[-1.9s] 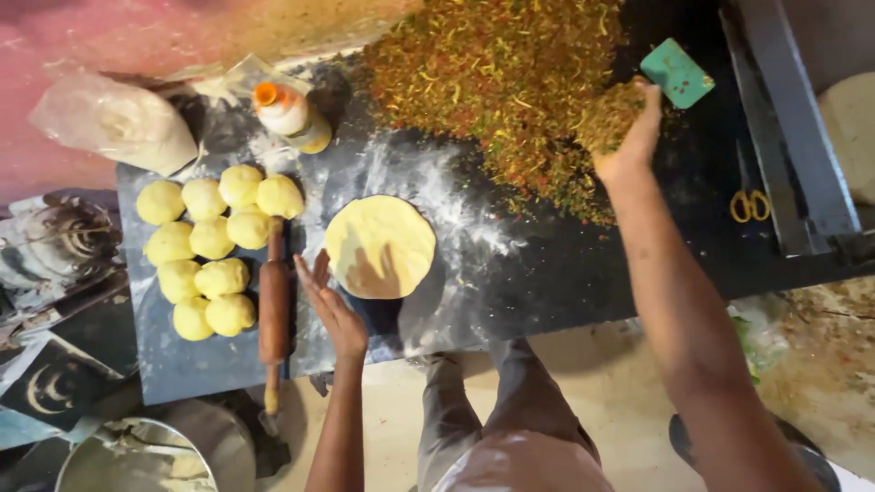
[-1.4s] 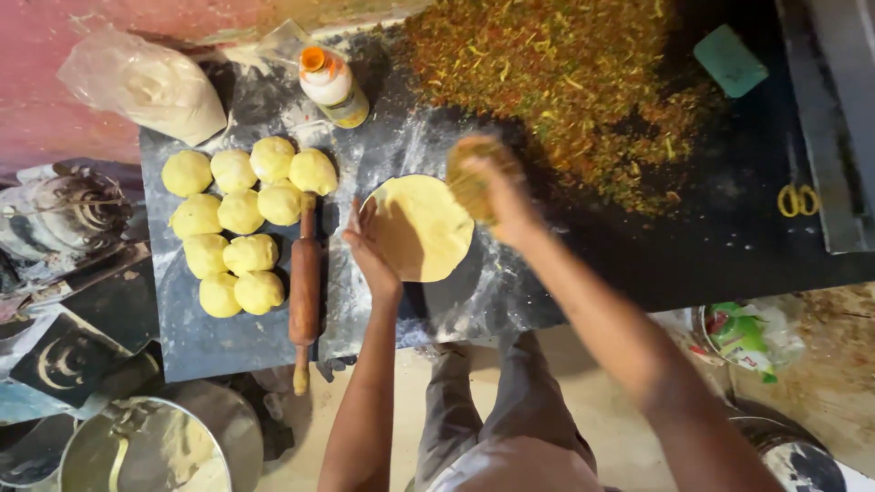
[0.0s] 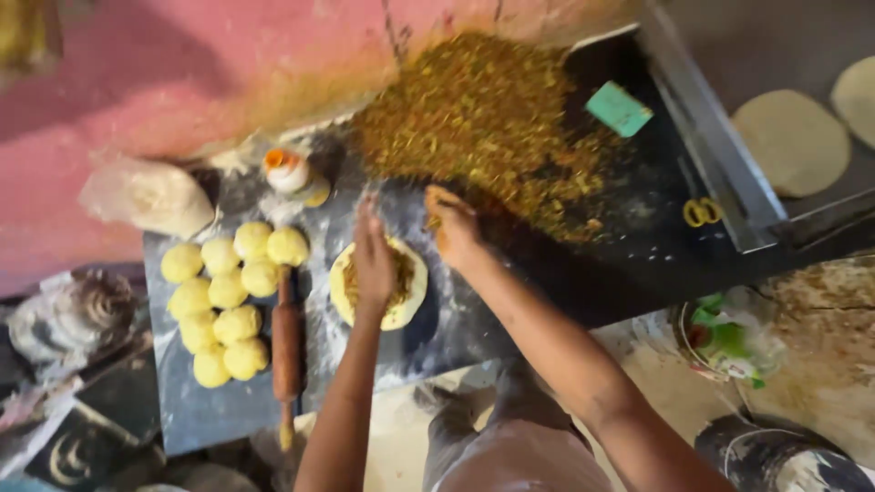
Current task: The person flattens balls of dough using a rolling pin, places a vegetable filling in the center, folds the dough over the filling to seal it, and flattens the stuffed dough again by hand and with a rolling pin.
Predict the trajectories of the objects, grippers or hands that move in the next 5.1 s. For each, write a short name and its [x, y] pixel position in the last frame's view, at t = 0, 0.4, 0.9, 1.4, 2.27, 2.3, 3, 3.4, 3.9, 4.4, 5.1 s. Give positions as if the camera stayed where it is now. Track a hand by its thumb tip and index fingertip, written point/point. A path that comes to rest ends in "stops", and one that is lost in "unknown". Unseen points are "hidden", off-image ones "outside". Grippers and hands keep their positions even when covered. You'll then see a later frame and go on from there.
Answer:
round yellow flatbread dough: [379, 283] [379, 283] [379, 283] [371, 295] [385, 317] [386, 317] [384, 302] [383, 294] [386, 298] [381, 311] [385, 312]
handful of vegetable filling: [381, 280] [381, 280] [381, 280] [352, 315] [357, 366] [359, 365] [374, 336] [375, 306] [374, 312] [363, 335] [361, 344]
left hand: [374, 224]/[376, 198] [471, 112]/[477, 107] [339, 296]/[335, 298] [345, 288]/[344, 290] [379, 290]/[376, 287] [380, 289]/[376, 286] [382, 290]/[377, 283] [378, 290]/[372, 284] stops
right hand: [433, 201]/[432, 187] [503, 129]/[511, 97] [428, 261]/[433, 254] [400, 256]/[403, 248] [395, 292]/[394, 282] [395, 292]/[393, 282] [380, 274]/[368, 263] [364, 264]/[353, 269] [388, 254]/[368, 260] [398, 267]/[380, 269] [394, 283]/[381, 270]

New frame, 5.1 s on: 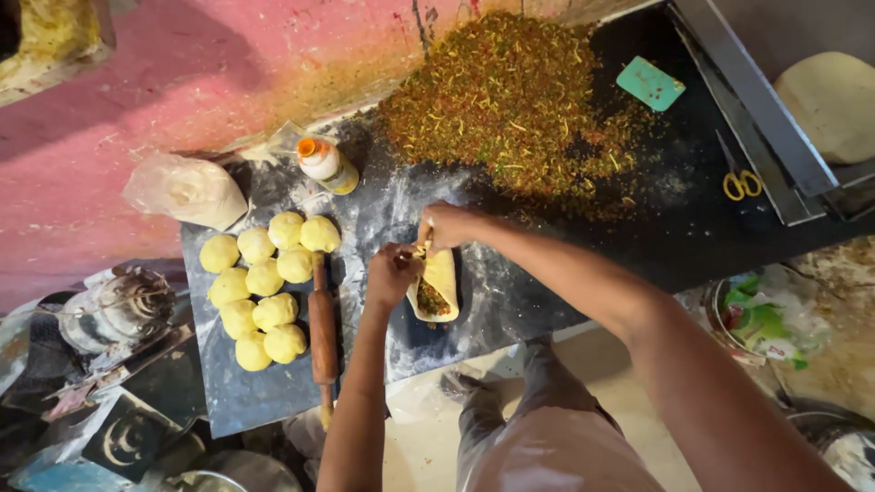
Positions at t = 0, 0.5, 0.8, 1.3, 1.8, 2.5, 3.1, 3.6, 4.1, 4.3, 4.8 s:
round yellow flatbread dough: [433, 280] [435, 281] [439, 283] [433, 288] [422, 303] [435, 295] [439, 299] [439, 305] [438, 298] [437, 296] [431, 299]
left hand: [418, 264]/[413, 252] [422, 257]/[415, 255] [420, 261]/[423, 253] [407, 273]/[411, 248] [420, 315]/[392, 309] [424, 303]/[407, 271] [428, 303]/[424, 271] [431, 305]/[431, 279] [431, 300]/[431, 283] [429, 298]/[430, 280] [420, 297]/[409, 267]
right hand: [433, 257]/[419, 246] [431, 246]/[424, 247] [422, 270]/[421, 259] [428, 265]/[418, 261] [394, 302]/[386, 307] [430, 268]/[420, 268] [447, 280]/[436, 275] [450, 288]/[443, 282] [459, 295]/[454, 281] [448, 301]/[443, 279] [429, 288]/[427, 279]

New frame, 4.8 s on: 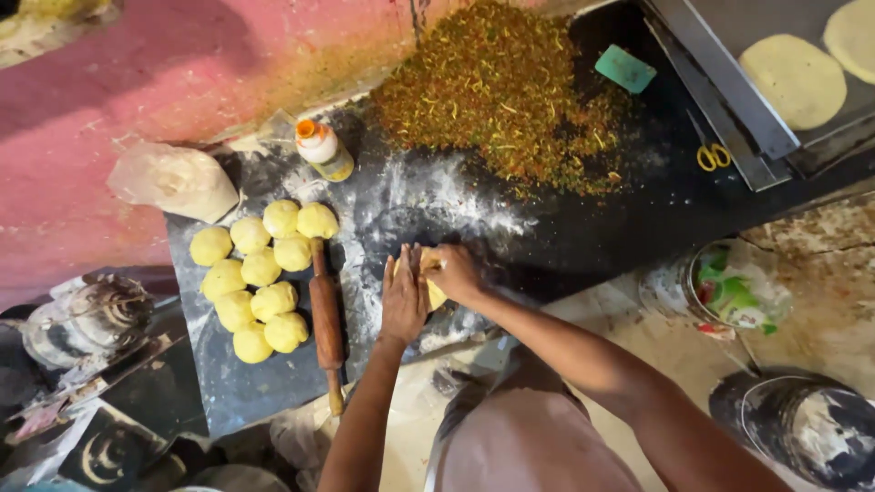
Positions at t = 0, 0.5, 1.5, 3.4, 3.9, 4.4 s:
round yellow flatbread dough: [429, 279] [421, 280] [370, 300] outside [346, 384] [414, 281]
left hand: [420, 276]/[408, 246] [407, 295]/[386, 265] [337, 304]/[352, 278] outside/[316, 477] [316, 393]/[327, 367] [377, 283]/[394, 263]
right hand: [425, 270]/[423, 261] [422, 280]/[420, 274] [418, 267]/[402, 257] [226, 200]/[226, 188] [505, 218]/[502, 216] [429, 271]/[425, 243]

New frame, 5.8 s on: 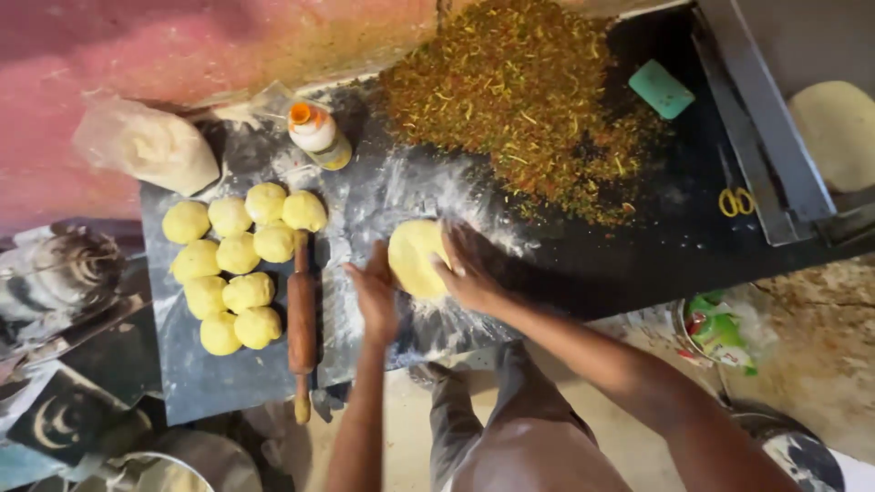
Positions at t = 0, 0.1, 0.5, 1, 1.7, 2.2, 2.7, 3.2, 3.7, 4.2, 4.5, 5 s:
round yellow flatbread dough: [422, 258] [422, 260] [435, 253] [423, 253] [430, 248] [430, 248] [436, 244] [435, 251] [436, 248] [429, 249] [451, 249] [443, 248]
left hand: [346, 268]/[378, 245] [344, 265]/[378, 242] [353, 294]/[383, 263] [339, 254]/[369, 234] [355, 264]/[383, 237] [378, 310]/[390, 280] [356, 251]/[386, 227] [404, 300]/[396, 281] [363, 272]/[381, 240] [379, 284]/[388, 256] [372, 267]/[394, 239] [412, 286]/[395, 257]
right hand: [429, 250]/[438, 211] [424, 250]/[437, 207] [390, 231]/[400, 185] [430, 220]/[449, 172] [422, 223]/[437, 179] [392, 215]/[392, 185] [404, 207]/[420, 152] [421, 222]/[425, 196] [404, 202]/[418, 150] [439, 223]/[440, 191] [424, 220]/[426, 176] [369, 225]/[360, 181]

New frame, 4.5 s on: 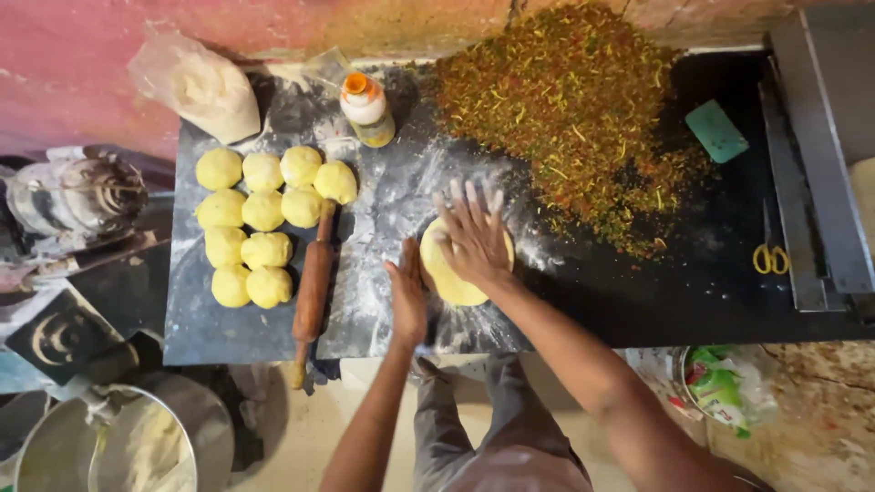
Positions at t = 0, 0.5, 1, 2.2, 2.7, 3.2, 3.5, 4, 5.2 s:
round yellow flatbread dough: [466, 260] [459, 257] [467, 269] [478, 253] [486, 252] [486, 256] [494, 261] [508, 264] [463, 280]
left hand: [386, 266]/[410, 242] [424, 290]/[410, 259] [466, 321]/[448, 283] [470, 331]/[452, 293] [473, 330]/[451, 295] [480, 336]/[461, 296] [481, 341]/[465, 300] [485, 342]/[468, 309] [389, 381]/[381, 364]
right hand: [444, 228]/[453, 185] [389, 225]/[388, 180] [434, 236]/[433, 198] [438, 244]/[429, 199] [409, 250]/[399, 209] [443, 248]/[439, 206] [433, 224]/[433, 180] [411, 238]/[406, 192] [463, 246]/[457, 228]

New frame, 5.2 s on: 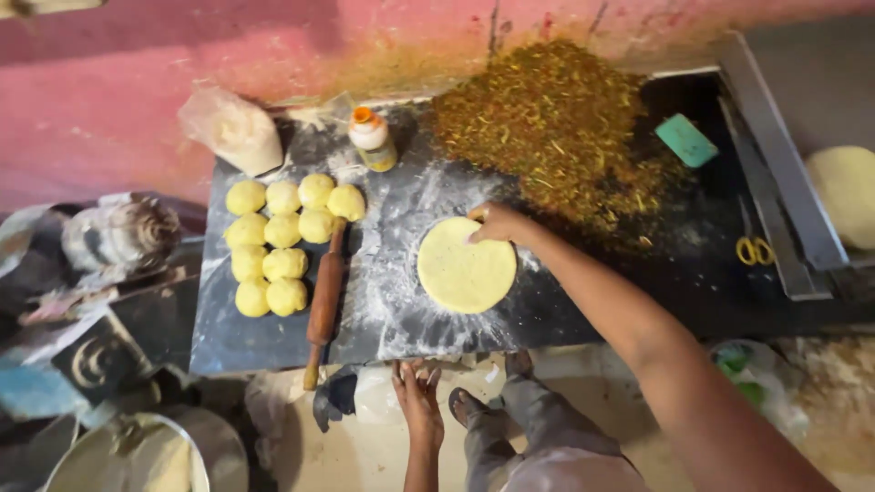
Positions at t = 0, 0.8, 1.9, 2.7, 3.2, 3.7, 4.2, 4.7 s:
round yellow flatbread dough: [466, 265] [705, 304] outside stops
wooden rolling pin: [325, 298] [325, 298] [325, 298] [325, 298] [325, 298] [325, 298] [333, 247] [339, 256]
yellow dough ball: [346, 202] [346, 202] [346, 202] [346, 202] [346, 202] [346, 202] [337, 146] [431, 207]
left hand: [405, 367]/[399, 357] [591, 311]/[580, 291] [737, 139]/[722, 112] outside outside [382, 284]/[345, 280] [338, 261]/[306, 264] [343, 268]/[313, 261]
right hand: [469, 244]/[464, 229] [644, 292]/[622, 270] outside outside outside [536, 200]/[524, 179] [349, 145]/[335, 136] [444, 209]/[422, 191]

